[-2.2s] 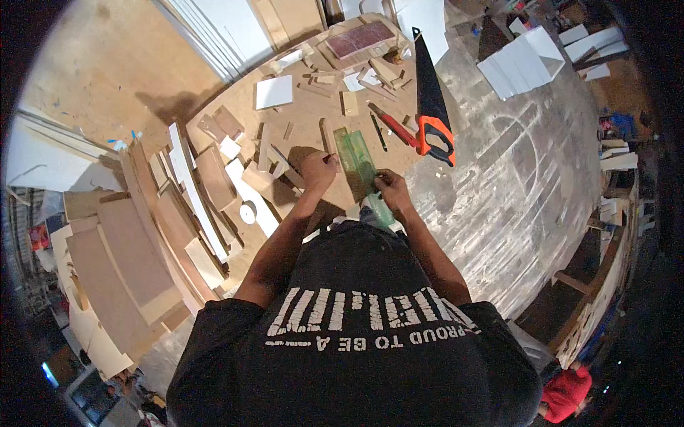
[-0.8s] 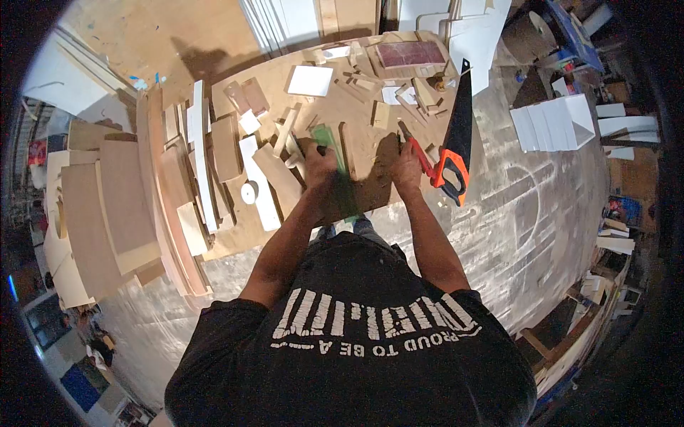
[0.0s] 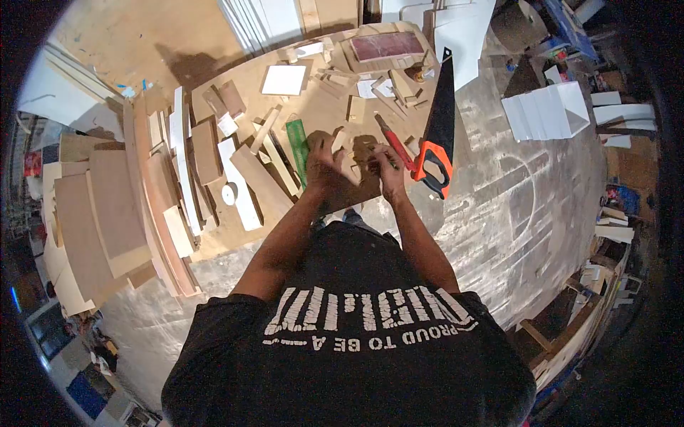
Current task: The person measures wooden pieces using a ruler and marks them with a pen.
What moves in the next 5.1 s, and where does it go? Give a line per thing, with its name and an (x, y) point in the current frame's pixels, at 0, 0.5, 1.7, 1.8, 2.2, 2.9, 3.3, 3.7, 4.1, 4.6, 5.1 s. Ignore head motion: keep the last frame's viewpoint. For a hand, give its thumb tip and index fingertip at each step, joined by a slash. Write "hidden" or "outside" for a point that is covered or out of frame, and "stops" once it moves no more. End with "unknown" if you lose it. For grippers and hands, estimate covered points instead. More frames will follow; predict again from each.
black pen: (389, 159) (375, 141) (372, 141) (373, 142) (383, 141) (382, 137) stops
narrow wooden strip: (340, 147) (346, 145) (343, 144) (344, 144) (349, 146) (355, 149) stops
right hand: (378, 149)/(374, 151) (360, 136)/(361, 133) (357, 137)/(357, 136) (356, 138)/(356, 138) (367, 135)/(367, 131) (365, 137)/(364, 137) stops

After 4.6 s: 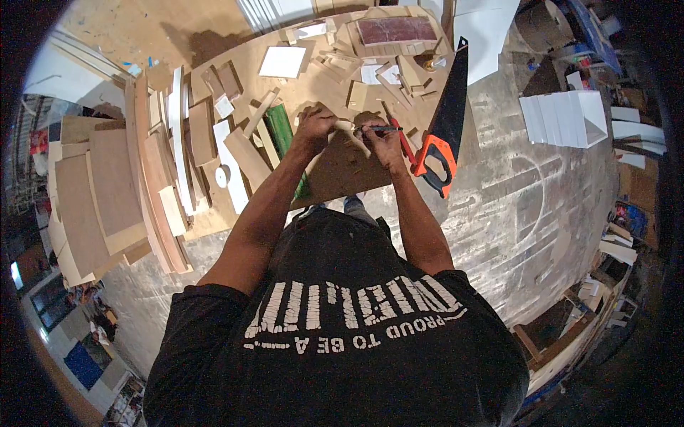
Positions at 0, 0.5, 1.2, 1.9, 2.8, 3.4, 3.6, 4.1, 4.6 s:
black pen: (381, 128) (378, 127) (378, 127) (379, 141) (377, 139) (377, 137) (377, 138) (391, 144) (384, 154)
narrow wooden strip: (353, 137) (353, 137) (354, 138) (347, 138) (346, 140) (346, 140) (346, 141) (344, 135) (337, 131)
left hand: (334, 128)/(336, 123) (335, 129)/(337, 122) (335, 131)/(338, 121) (338, 141)/(340, 128) (337, 138)/(339, 127) (335, 136)/(339, 127) (335, 136)/(339, 128) (336, 139)/(337, 124) (327, 145)/(326, 134)
right hand: (364, 127)/(364, 125) (365, 127)/(364, 126) (364, 126)/(362, 126) (364, 131)/(366, 129) (361, 130)/(363, 128) (361, 129)/(363, 128) (361, 130)/(363, 127) (377, 132)/(377, 129) (371, 145)/(368, 141)

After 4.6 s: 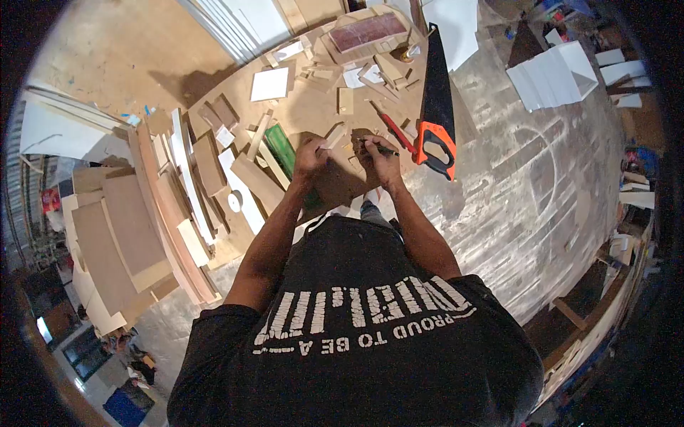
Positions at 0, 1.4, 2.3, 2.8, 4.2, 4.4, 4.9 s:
black pen: (382, 148) (388, 154) (389, 157) (365, 154) (327, 190) (332, 196) (335, 200)
narrow wooden strip: (333, 138) (330, 141) (327, 132) (332, 145) (308, 156) stops
narrow wooden strip: (259, 136) (259, 136) (259, 136) (259, 136) (298, 160) stops
left hand: (326, 152)/(324, 143) (319, 160)/(318, 149) (309, 146)/(311, 141) (336, 175)/(331, 171) (302, 163)/(298, 165) (280, 160)/(269, 157) (283, 162)/(277, 133)
right hand: (367, 142)/(364, 140) (375, 148)/(370, 145) (377, 152)/(374, 151) (351, 149)/(354, 146) (318, 187)/(322, 174) (323, 189)/(325, 174) (309, 205)/(308, 185)

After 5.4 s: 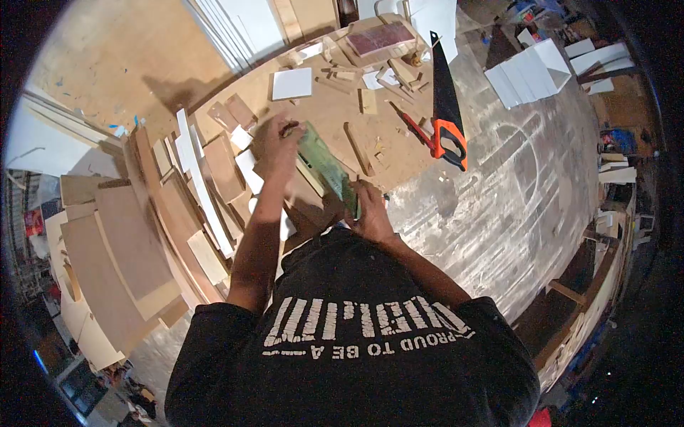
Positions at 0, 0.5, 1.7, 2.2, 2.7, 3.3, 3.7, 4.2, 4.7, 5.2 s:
green transparent ruler: (329, 169) (354, 160) (313, 155) (310, 141) (310, 141) (310, 141) (310, 141) (308, 142) stops
black pen: (383, 196) (378, 179) (374, 167) (403, 140) (407, 144) (409, 140) (380, 144) (383, 144) (368, 152) (376, 162)
narrow wooden strip: (358, 148) (358, 148) (358, 148) (365, 140) (374, 133) (369, 133) (370, 134) (369, 132) (357, 137) (358, 140)
left hand: (307, 130)/(296, 116) (355, 150)/(348, 152) (315, 140)/(304, 134) (372, 165)/(359, 157) (367, 156)/(360, 150) (354, 151)/(349, 144) (374, 167)/(362, 159) (318, 148)/(299, 138) (317, 144)/(298, 139) (311, 140)/(293, 136)
right hand: (349, 211)/(354, 182) (368, 203)/(372, 177) (368, 166)/(370, 161) (391, 133)/(388, 130) (395, 137)/(391, 133) (395, 138)/(393, 134) (368, 148)/(374, 138) (374, 146)/(376, 136) (363, 150)/(365, 139) (366, 161)/(374, 150)

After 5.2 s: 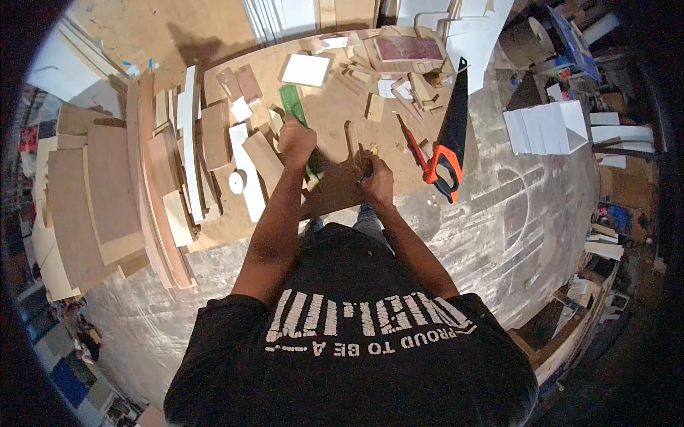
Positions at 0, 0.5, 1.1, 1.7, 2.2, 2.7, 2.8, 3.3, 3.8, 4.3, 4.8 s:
green transparent ruler: (300, 131) (307, 132) (341, 153) (350, 162) (349, 160) (333, 153) (334, 153) (351, 135) stops
black pen: (366, 171) (359, 178) (369, 177) (367, 174) (365, 175) (369, 175) (368, 175) (405, 156) (396, 139) (403, 138) (398, 149)
narrow wooden strip: (354, 144) (354, 145) (354, 145) (354, 145) (354, 145) (359, 145) (360, 144) (365, 140) (367, 141) (374, 143) (370, 137)
left hand: (308, 131)/(291, 122) (314, 125)/(291, 113) (340, 152)/(335, 152) (348, 158)/(345, 159) (346, 158)/(345, 159) (335, 151)/(320, 147) (335, 144)/(318, 140) (361, 146)/(362, 135) (355, 146)/(356, 141) (362, 139)/(365, 131) (363, 138)/(369, 130)
right hand: (356, 167)/(367, 158) (354, 177)/(357, 161) (358, 171)/(364, 164) (361, 173)/(362, 158) (361, 173)/(360, 165) (366, 171)/(367, 161) (365, 171)/(366, 162) (396, 147)/(390, 142) (385, 133)/(384, 132) (389, 133)/(389, 133) (383, 141)/(384, 139)

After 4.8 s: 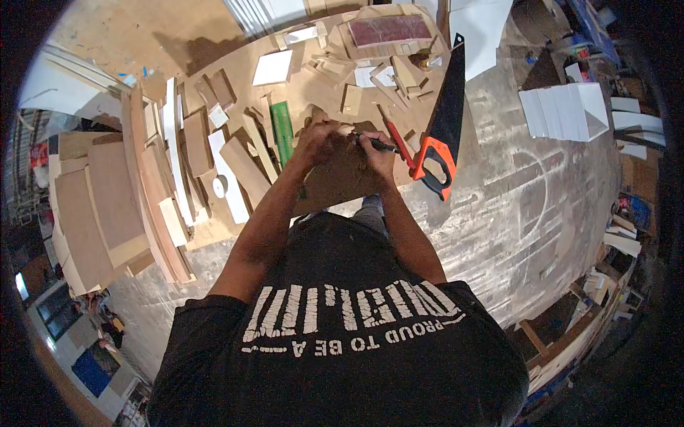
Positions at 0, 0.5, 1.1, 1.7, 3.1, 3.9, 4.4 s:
black pen: (377, 144) (373, 144) (377, 146) (375, 145) (396, 144) (386, 133) (384, 133)
narrow wooden strip: (345, 133) (343, 134) (343, 134) (343, 134) (352, 144) (359, 150) (359, 150)
right hand: (360, 137)/(361, 134) (357, 136)/(360, 134) (360, 136)/(361, 135) (359, 136)/(361, 134) (379, 137)/(380, 135) (367, 133)/(365, 137) (367, 132)/(365, 139)

